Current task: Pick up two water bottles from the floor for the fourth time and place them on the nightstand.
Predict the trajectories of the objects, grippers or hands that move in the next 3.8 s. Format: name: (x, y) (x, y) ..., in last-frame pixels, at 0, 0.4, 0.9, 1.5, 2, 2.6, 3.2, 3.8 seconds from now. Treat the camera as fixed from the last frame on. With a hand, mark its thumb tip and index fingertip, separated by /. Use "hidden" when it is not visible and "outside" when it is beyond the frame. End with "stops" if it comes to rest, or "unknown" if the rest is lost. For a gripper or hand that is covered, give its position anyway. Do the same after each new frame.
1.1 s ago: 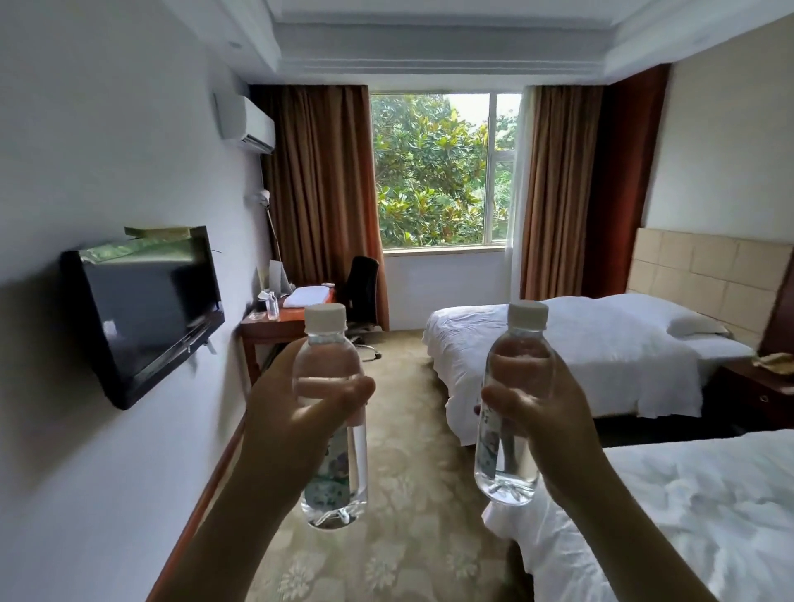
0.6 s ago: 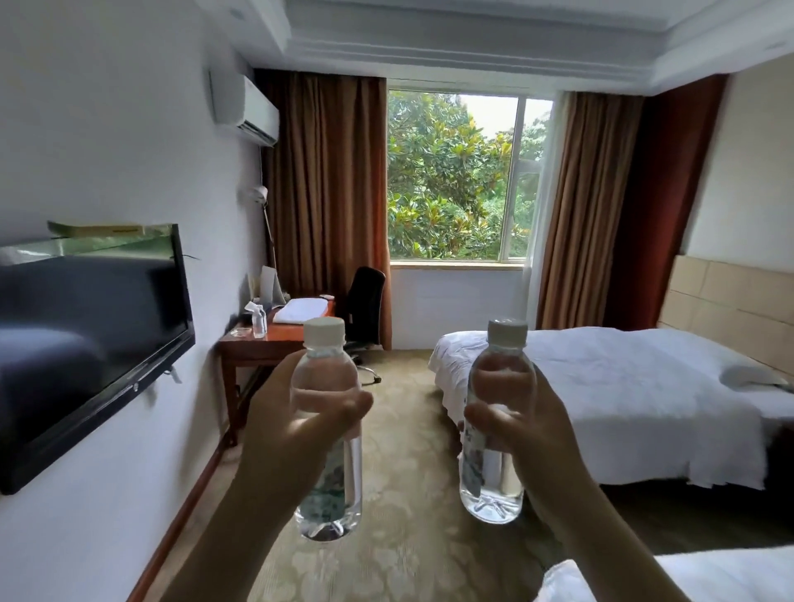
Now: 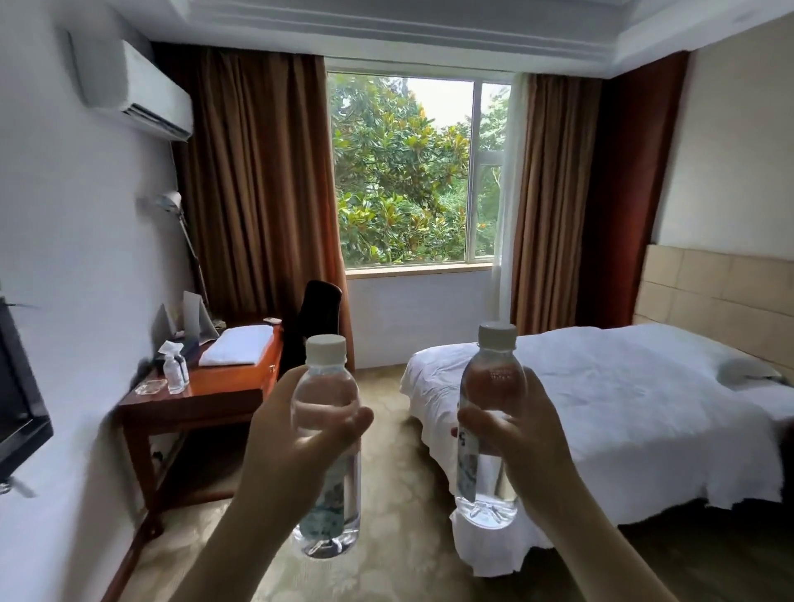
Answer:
clear water bottle with white cap: (326, 448) (411, 315) (488, 283) (635, 286) (717, 285) outside outside outside
clear water bottle with white cap: (491, 428) (501, 319) (557, 300) (712, 313) outside outside outside outside
left hand: (369, 422)/(351, 391) (435, 302)/(424, 294) (508, 274)/(505, 265) (656, 283)/(656, 273) (740, 283)/(737, 273) outside outside outside
right hand: (462, 418)/(472, 380) (485, 313)/(493, 296) (544, 298)/(558, 285) (697, 306)/(724, 298) (779, 298)/outside outside outside outside

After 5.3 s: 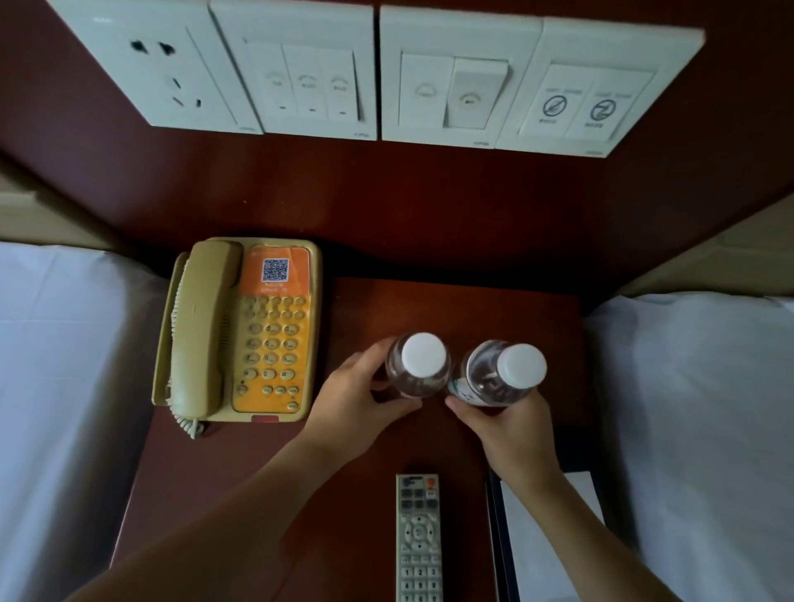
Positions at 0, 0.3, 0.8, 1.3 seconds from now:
clear water bottle with white cap: (417, 365) (425, 321) (426, 281) (424, 268)
clear water bottle with white cap: (495, 374) (491, 312) (487, 278) (485, 273)
left hand: (419, 407)/(406, 342) (421, 370)/(412, 312) (431, 337)/(424, 284) (434, 323)/(421, 272)
right hand: (444, 404)/(472, 364) (452, 353)/(473, 308) (456, 331)/(462, 286) (453, 321)/(465, 273)

